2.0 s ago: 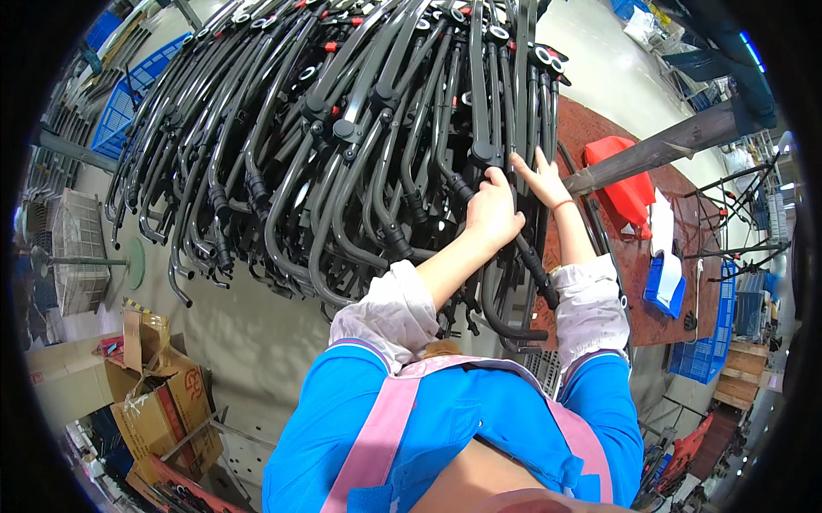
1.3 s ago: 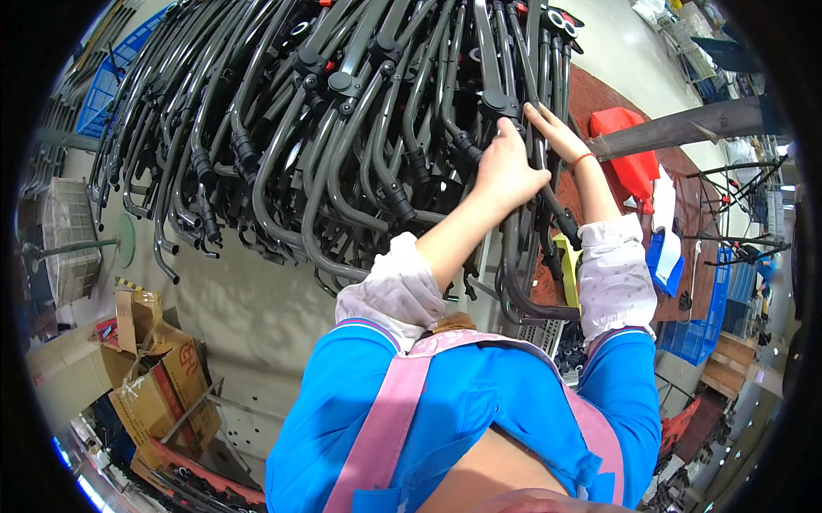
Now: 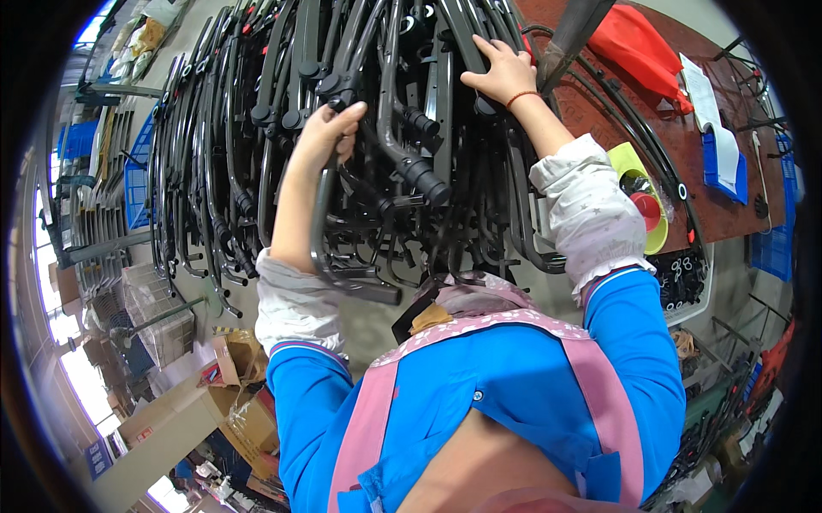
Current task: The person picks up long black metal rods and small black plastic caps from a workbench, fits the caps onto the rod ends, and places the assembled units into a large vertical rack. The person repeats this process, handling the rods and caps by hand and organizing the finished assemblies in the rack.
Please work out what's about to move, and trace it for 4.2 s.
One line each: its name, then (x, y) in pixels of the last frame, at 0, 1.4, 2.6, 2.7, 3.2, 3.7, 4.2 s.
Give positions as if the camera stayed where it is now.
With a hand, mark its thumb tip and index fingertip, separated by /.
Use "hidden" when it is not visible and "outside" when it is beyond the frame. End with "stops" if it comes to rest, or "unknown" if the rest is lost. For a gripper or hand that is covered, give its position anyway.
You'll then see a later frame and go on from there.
black hinged tube frame: (337, 87) (423, 78) (417, 75) (418, 74) (419, 74) (438, 77) (371, 92)
black hinged tube frame: hidden (302, 78) (343, 68) (347, 69) (294, 63) (349, 66) (395, 73)
left hand: (365, 108)/(347, 125) (420, 149)/(402, 128) (401, 139)/(389, 129) (402, 139)/(393, 125) (319, 121)/(332, 85) (413, 140)/(412, 100) (463, 144)/(450, 127)
right hand: (468, 76)/(476, 36) (439, 114)/(463, 75) (428, 109)/(446, 84) (431, 107)/(448, 83) (430, 108)/(444, 86) (468, 58)/(462, 68) (439, 75)/(448, 45)

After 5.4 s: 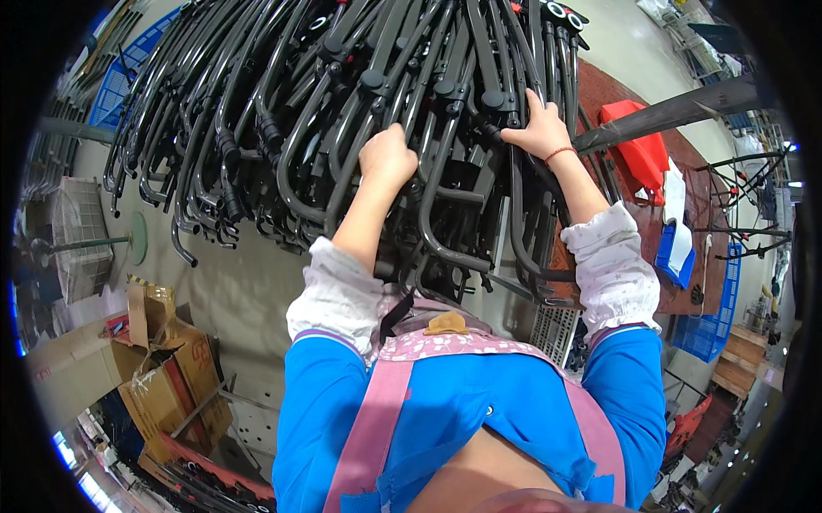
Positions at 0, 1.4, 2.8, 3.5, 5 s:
black hinged tube frame: (498, 100) (514, 109) hidden hidden hidden
black hinged tube frame: (374, 81) (462, 109) (483, 96) stops
left hand: (400, 152)/(396, 144) (495, 178)/(488, 137) (433, 148)/(417, 149) (462, 169)/(468, 160) (453, 177)/(437, 179)
right hand: (505, 134)/(531, 90) (507, 127)/(529, 81) (491, 112)/(509, 63) (495, 111)/(510, 64) (495, 122)/(504, 68)

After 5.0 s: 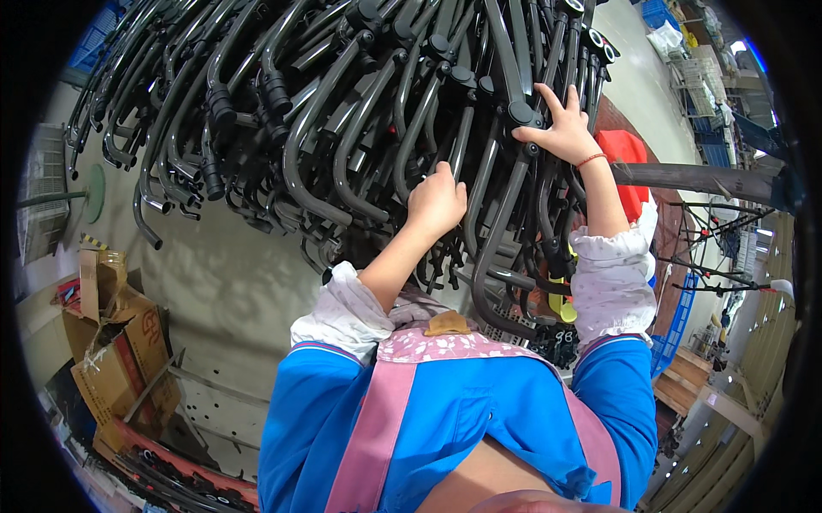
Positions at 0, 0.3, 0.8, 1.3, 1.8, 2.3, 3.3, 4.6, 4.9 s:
black hinged tube frame: (521, 113) (498, 115) stops
black hinged tube frame: (439, 46) (439, 46) (442, 53) (458, 58) (460, 63) (458, 60) (443, 56) hidden hidden
black hinged tube frame: (366, 13) (366, 13) (366, 13) (366, 13) (366, 13) (366, 13) (397, 27) (420, 47) (424, 49)
left hand: (463, 184)/(444, 181) (462, 189)/(447, 196) (418, 213)/(397, 185) (449, 219)/(440, 209) (407, 208)/(408, 190) (355, 166)/(327, 136) (382, 210)/(364, 184) (228, 74)/(220, 76) (242, 75)/(244, 76)
right hand: (518, 136)/(538, 85) (508, 130)/(526, 77) (450, 173)/(459, 164) (441, 157)/(448, 141) (440, 174)/(449, 171) (434, 177)/(436, 157) (401, 140)/(404, 113) (372, 169)/(374, 156) (378, 168)/(381, 153)

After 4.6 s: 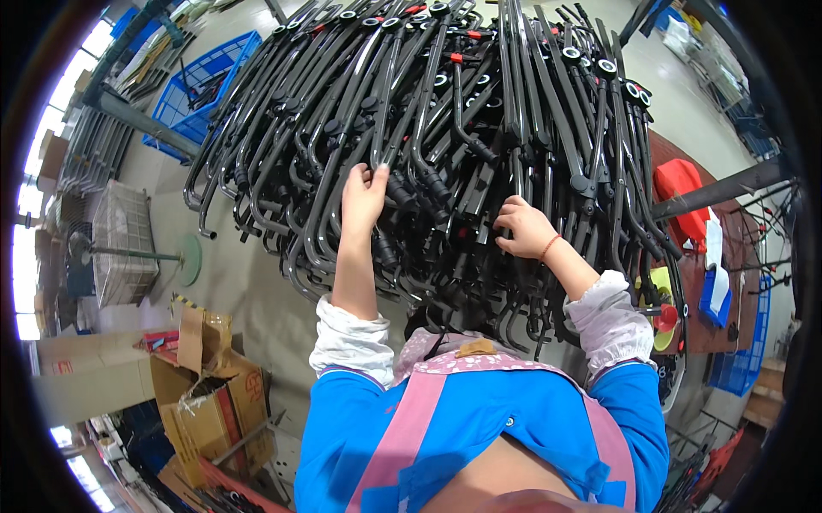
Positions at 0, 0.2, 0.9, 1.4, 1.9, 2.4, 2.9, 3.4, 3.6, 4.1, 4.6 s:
black hinged tube frame: (370, 108) (364, 105) (306, 135) (343, 118) (521, 101) (479, 131) (476, 148) (539, 180) (541, 186) (531, 183) hidden
black hinged tube frame: hidden hidden hidden hidden (371, 103) (371, 103) (371, 103) (371, 103) (371, 103) (376, 98) (431, 99)
left hand: (379, 164)/(363, 164) (386, 165)/(382, 165) (339, 164)/(313, 166) (358, 144)/(352, 146) (535, 170)/(503, 151) (519, 186)/(504, 184) (475, 128)/(460, 113) (541, 153)/(534, 136) (540, 151)/(530, 150) (382, 172)/(359, 155) (444, 171)/(434, 168)
right hand: (500, 239)/(498, 228) (503, 238)/(502, 226) (500, 236)/(499, 224) (499, 234)/(498, 224) (485, 234)/(488, 217) (574, 177)/(521, 163) (522, 222)/(501, 182) (559, 248)/(555, 217) (542, 213)/(567, 182) (524, 208)/(528, 172) (436, 127)/(452, 137)

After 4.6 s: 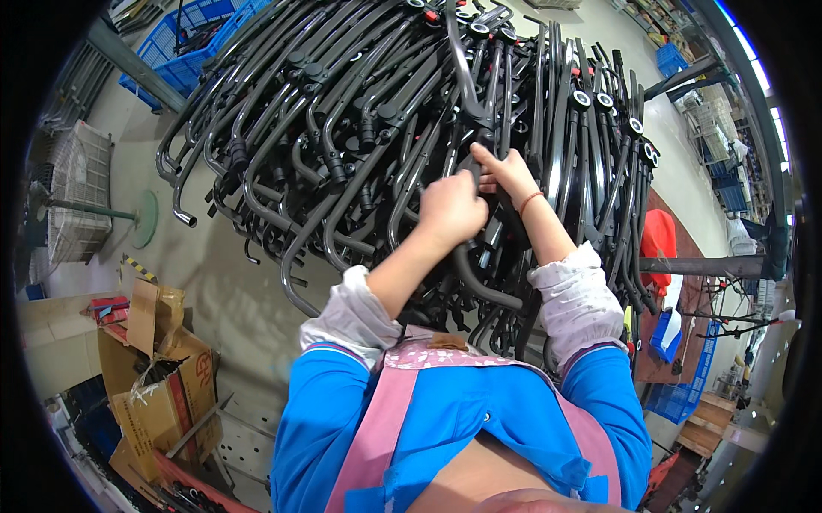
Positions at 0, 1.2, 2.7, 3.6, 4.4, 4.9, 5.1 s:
black hinged tube frame: (478, 118) (582, 209) (540, 195) hidden hidden hidden hidden
black hinged tube frame: hidden (431, 108) (467, 122) (554, 205) (569, 213) (566, 189) (565, 192)
black hinged tube frame: hidden (367, 107) (367, 107) (367, 107) (401, 163) (445, 168) (464, 166)
left hand: (477, 200)/(464, 192) (443, 185)/(425, 166) (465, 185)/(458, 177) (372, 215)/(331, 176) (411, 222)/(404, 216) (455, 234)/(449, 224) (473, 221)/(463, 219)
right hand: (474, 149)/(483, 161) (565, 259)/(580, 224) (474, 144)/(475, 166) (551, 240)/(567, 228) (562, 175)/(581, 147) (553, 151)/(559, 129) (551, 155)/(561, 141)

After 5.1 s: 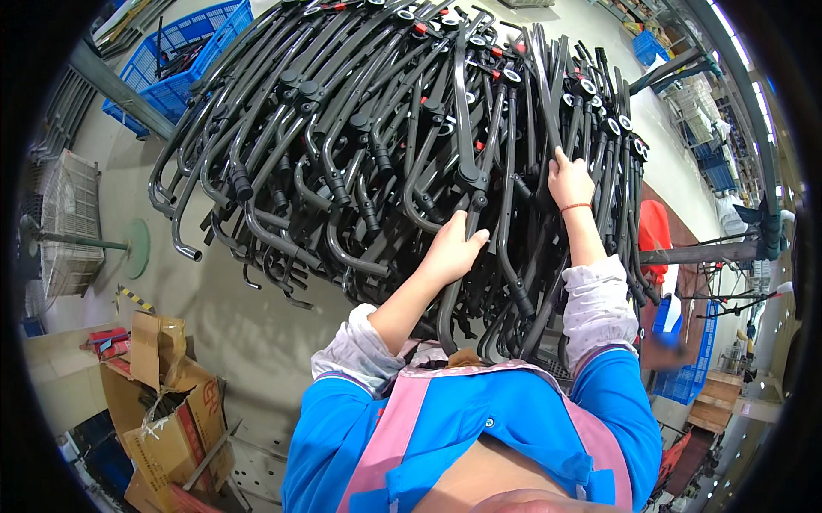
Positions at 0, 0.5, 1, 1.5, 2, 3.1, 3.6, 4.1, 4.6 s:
black hinged tube frame: (569, 199) (559, 215) stops
black hinged tube frame: (471, 180) (474, 189) (487, 200) (487, 202) (493, 209) (483, 225) (483, 225) hidden hidden
black hinged tube frame: (435, 110) (435, 110) (435, 110) (432, 96) (433, 103) (455, 133) stops
left hand: (483, 233)/(472, 232) (485, 244)/(469, 230) (431, 198)/(424, 188) (408, 177)/(406, 164) (419, 200)/(414, 184) (454, 226)/(448, 216) (345, 172)/(341, 158) (392, 145)/(371, 126) (342, 142)/(320, 102)
right hand: (550, 162)/(559, 148) (465, 162)/(472, 126) (471, 167)/(468, 153) (477, 165)/(475, 147) (479, 174)/(478, 158) (460, 178)/(457, 155) (447, 179)/(452, 156) (435, 186)/(456, 153) (437, 185)/(458, 155)

